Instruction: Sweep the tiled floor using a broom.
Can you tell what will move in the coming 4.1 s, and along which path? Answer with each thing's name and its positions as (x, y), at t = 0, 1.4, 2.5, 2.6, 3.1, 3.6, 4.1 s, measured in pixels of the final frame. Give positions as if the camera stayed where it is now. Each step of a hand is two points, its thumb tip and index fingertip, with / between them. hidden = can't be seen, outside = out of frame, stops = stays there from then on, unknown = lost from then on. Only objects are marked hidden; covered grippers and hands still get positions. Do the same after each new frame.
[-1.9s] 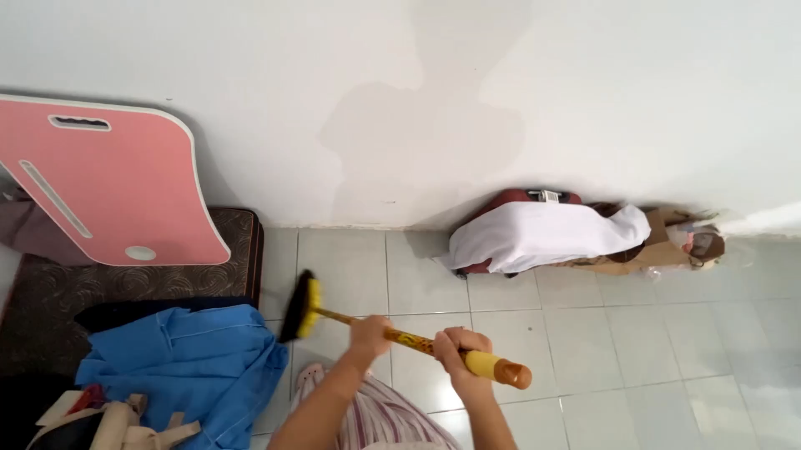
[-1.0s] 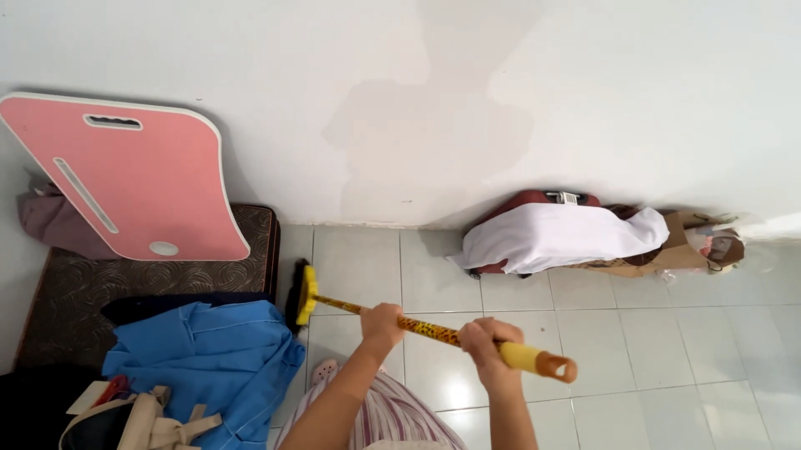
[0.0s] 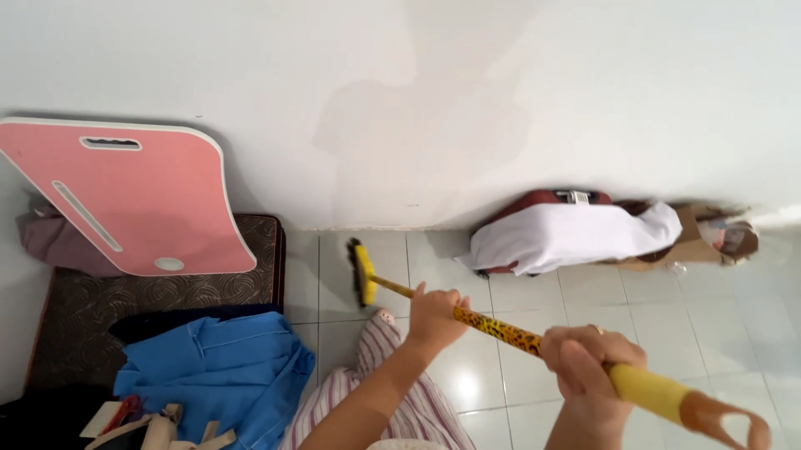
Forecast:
yellow broom with leopard-print handle: (473, 319) (419, 261) (420, 278) (423, 275) (399, 270) (419, 273) (411, 289)
left hand: (469, 302)/(458, 315) (409, 273)/(413, 274) (415, 294)/(417, 298) (427, 297)/(424, 300) (391, 287)/(395, 284) (421, 290)/(422, 286) (399, 307)/(394, 308)
right hand: (570, 346)/(579, 367) (476, 247)/(490, 268) (440, 254)/(458, 272) (432, 252)/(455, 271) (440, 246)/(455, 265) (422, 265)/(448, 278) (474, 271)/(490, 291)

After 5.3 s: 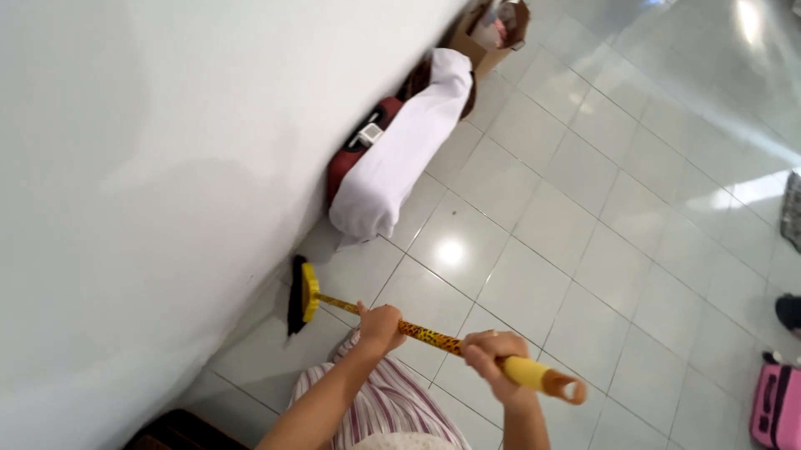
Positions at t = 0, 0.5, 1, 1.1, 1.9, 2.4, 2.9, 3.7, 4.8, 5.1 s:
yellow broom with leopard-print handle: (411, 330) (467, 308) (420, 328) (428, 327) (429, 317) (446, 308) (440, 315) (451, 374) (406, 391) outside
left hand: (398, 329)/(396, 331) (469, 305)/(458, 310) (403, 331)/(406, 335) (415, 328)/(420, 331) (417, 307)/(411, 315) (446, 296)/(436, 302) (429, 304)/(413, 316) (417, 386)/(423, 385) (390, 370)/(400, 375) outside
right hand: (469, 351)/(491, 370) (495, 340)/(517, 360) (470, 349)/(495, 372) (461, 350)/(489, 371) (491, 312)/(501, 343) (451, 332)/(478, 358) (506, 312)/(520, 348) (517, 435)/outside outside outside

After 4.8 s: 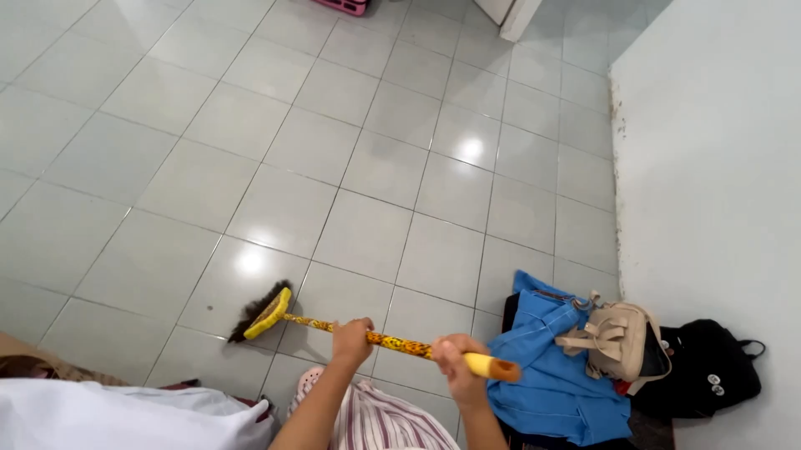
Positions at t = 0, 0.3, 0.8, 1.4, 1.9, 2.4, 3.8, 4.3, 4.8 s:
yellow broom with leopard-print handle: (380, 340) (453, 354) (413, 352) (413, 356) (416, 368) (379, 345) (391, 341) (397, 344) (352, 327)
left hand: (368, 342)/(370, 330) (447, 357)/(452, 352) (409, 354)/(416, 349) (399, 356)/(408, 353) (439, 368)/(438, 362) (369, 344)/(374, 341) (381, 343)/(390, 339) (408, 344)/(410, 341) (352, 328)/(356, 323)
right hand: (447, 343)/(455, 364) (528, 352)/(533, 376) (427, 343)/(440, 362) (494, 355)/(490, 374) (395, 350)/(416, 367) (428, 337)/(433, 360) (457, 338)/(454, 354) (377, 335)/(387, 340) (392, 325)/(395, 344)

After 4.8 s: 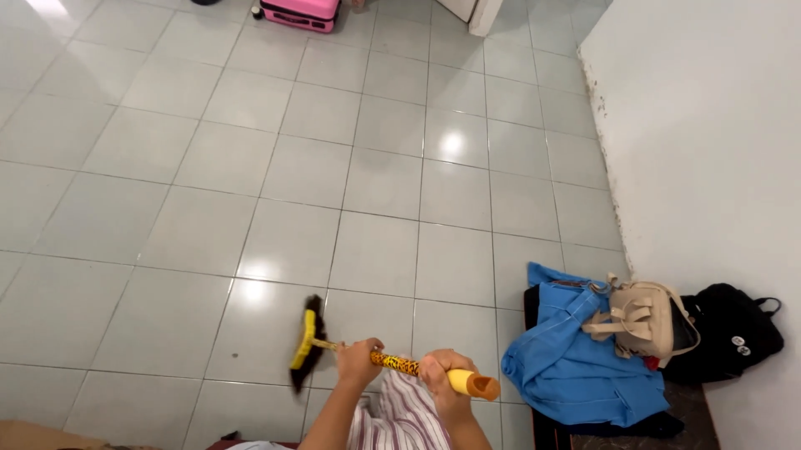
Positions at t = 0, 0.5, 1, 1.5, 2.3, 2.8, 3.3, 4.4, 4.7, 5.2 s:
yellow broom with leopard-print handle: (383, 360) (508, 328) (439, 330) (507, 312) (423, 320) (509, 323) (448, 321) (454, 322) (416, 324) (494, 306)
left hand: (379, 356)/(381, 350) (499, 336)/(506, 323) (425, 333)/(429, 328) (494, 320)/(498, 314) (408, 325)/(413, 319) (502, 326)/(504, 324) (434, 326)/(440, 323) (442, 327)/(447, 324) (405, 328)/(409, 323) (480, 315)/(486, 311)
right hand: (430, 358)/(436, 378) (550, 330)/(558, 332) (501, 313)/(503, 329) (614, 295)/(613, 314) (481, 305)/(486, 323) (529, 304)/(534, 315) (497, 299)/(506, 316) (475, 300)/(487, 320) (465, 306)/(472, 321) (528, 278)/(533, 297)

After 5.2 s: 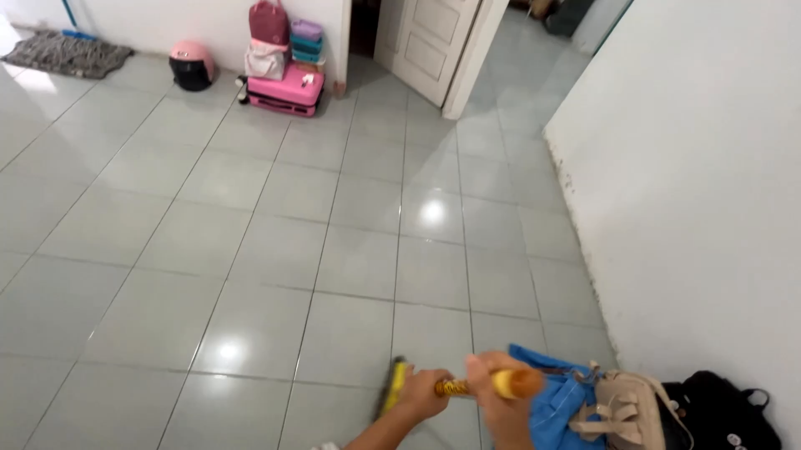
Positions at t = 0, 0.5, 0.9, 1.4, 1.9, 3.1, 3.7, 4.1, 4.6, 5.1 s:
yellow broom with leopard-print handle: (449, 387) (385, 388) (415, 368) (423, 348) (377, 343) (374, 337) (425, 351) (390, 341) (435, 344) (416, 343)
left hand: (443, 394)/(450, 389) (377, 394)/(382, 380) (405, 376)/(411, 358) (430, 352)/(433, 344) (371, 356)/(374, 348) (369, 348)/(371, 338) (445, 355)/(446, 348) (387, 353)/(392, 347) (424, 360)/(430, 355) (420, 354)/(424, 349)
right hand: (473, 361)/(478, 383) (425, 371)/(428, 388) (497, 357)/(498, 371) (420, 339)/(434, 352) (436, 331)/(433, 333) (428, 313)/(432, 328) (419, 322)/(423, 324) (411, 314)/(422, 331) (515, 306)/(513, 322) (420, 322)/(429, 332)

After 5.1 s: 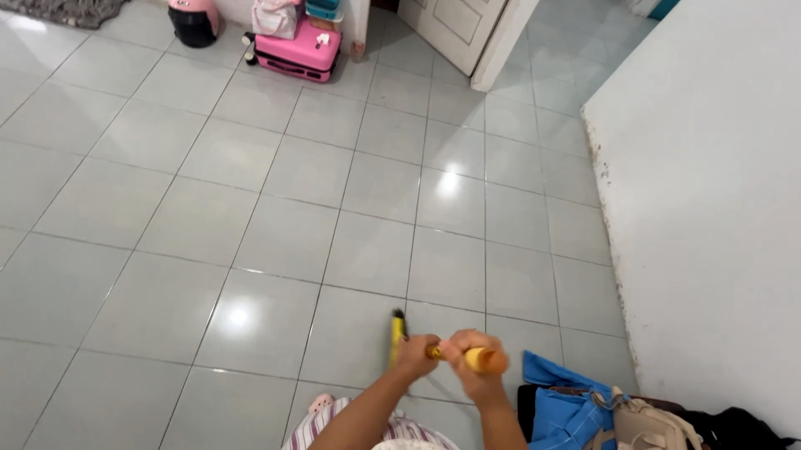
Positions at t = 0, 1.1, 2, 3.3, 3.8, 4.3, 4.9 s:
yellow broom with leopard-print handle: (434, 352) (417, 345) (476, 309) (492, 299) (434, 301) (475, 297) (442, 300)
left hand: (435, 354)/(440, 348) (427, 342)/(429, 343) (479, 320)/(486, 304) (489, 312)/(494, 299) (425, 305)/(424, 297) (462, 309)/(468, 293) (433, 312)/(436, 302)
right hand: (445, 344)/(455, 357) (396, 340)/(414, 353) (478, 313)/(505, 316) (511, 284)/(520, 291) (480, 281)/(487, 297) (548, 271)/(551, 290) (473, 277)/(483, 293)

